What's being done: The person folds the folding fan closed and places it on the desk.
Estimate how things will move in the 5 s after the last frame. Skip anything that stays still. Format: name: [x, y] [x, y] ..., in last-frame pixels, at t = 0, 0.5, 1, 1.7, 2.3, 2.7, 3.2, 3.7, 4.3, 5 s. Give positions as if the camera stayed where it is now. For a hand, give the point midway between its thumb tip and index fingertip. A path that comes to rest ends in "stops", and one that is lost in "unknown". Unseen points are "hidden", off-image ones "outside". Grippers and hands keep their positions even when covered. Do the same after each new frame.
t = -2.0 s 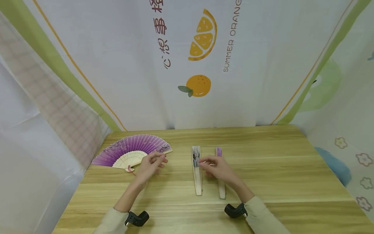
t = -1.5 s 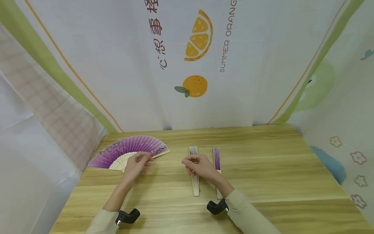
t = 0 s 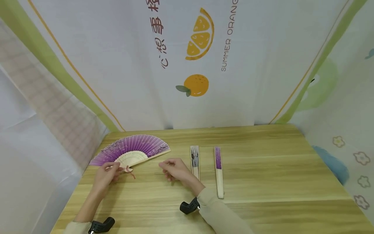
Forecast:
left hand: [115, 165] [111, 168] [112, 167] [110, 170] [101, 168] [95, 167] [94, 165] stops
right hand: [156, 167] [151, 167] [148, 167] [141, 168] [138, 167] [138, 166] [136, 165] [138, 165] [138, 164] [141, 161]

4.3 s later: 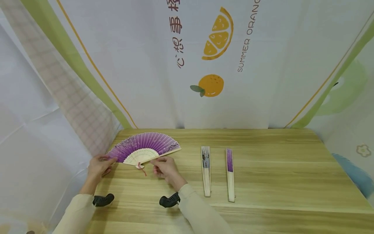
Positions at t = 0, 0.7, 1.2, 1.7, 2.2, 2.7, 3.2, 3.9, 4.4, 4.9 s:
right hand: [150, 161] [152, 158] [159, 156] [174, 148] stops

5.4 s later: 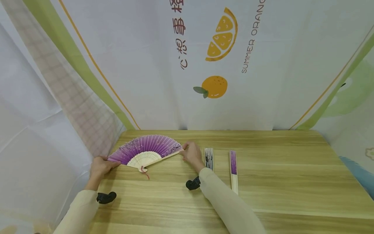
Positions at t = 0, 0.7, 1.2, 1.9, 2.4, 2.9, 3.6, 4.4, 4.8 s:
purple floral folding fan with red tassel: [146, 151] [147, 152] [146, 154] [147, 148] [155, 139] [170, 132] [199, 122] [222, 126] [222, 128]
left hand: [109, 162] [111, 160] [110, 159] [111, 153] [117, 143] [129, 135] [154, 129] [174, 132] [174, 133]
right hand: [178, 152] [178, 150] [177, 149] [181, 144] [191, 138] [207, 130] [242, 127] [269, 138] [269, 137]

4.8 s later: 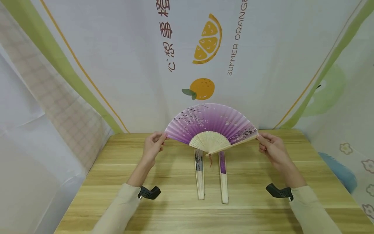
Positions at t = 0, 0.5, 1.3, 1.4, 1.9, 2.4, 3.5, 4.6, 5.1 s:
purple floral folding fan with red tassel: [210, 128] [208, 130] [207, 130] [207, 130] [206, 134] [206, 136] [206, 138] [204, 141] [204, 143]
left hand: [164, 134] [165, 131] [167, 127] [168, 127] [170, 128] [174, 128] [179, 128] [189, 124] [193, 124]
right hand: [254, 136] [248, 130] [243, 125] [243, 125] [239, 126] [235, 125] [228, 125] [217, 125] [214, 124]

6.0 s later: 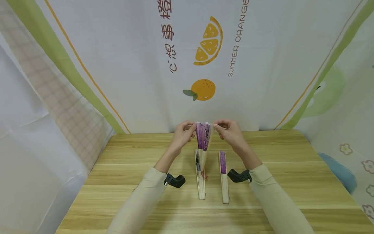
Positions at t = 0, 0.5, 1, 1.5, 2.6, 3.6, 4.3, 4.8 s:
purple floral folding fan with red tassel: [203, 146] [204, 145] [205, 145] [207, 143] [205, 137] [203, 135] [204, 136] [205, 138]
left hand: [194, 126] [196, 131] [196, 137] [197, 136] [196, 136] [195, 134] [197, 136] [201, 143]
right hand: [211, 127] [214, 126] [214, 126] [214, 130] [207, 148] stops

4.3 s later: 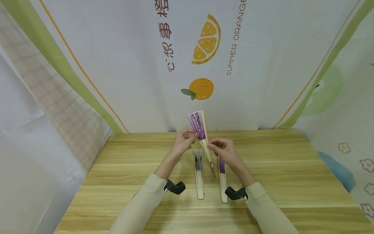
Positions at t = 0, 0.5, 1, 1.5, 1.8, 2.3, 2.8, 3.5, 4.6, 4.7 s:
purple floral folding fan with red tassel: [202, 136] [203, 137] [205, 139] [205, 141] stops
left hand: [195, 135] [200, 142] [201, 144] [201, 147] [201, 148] [202, 150] stops

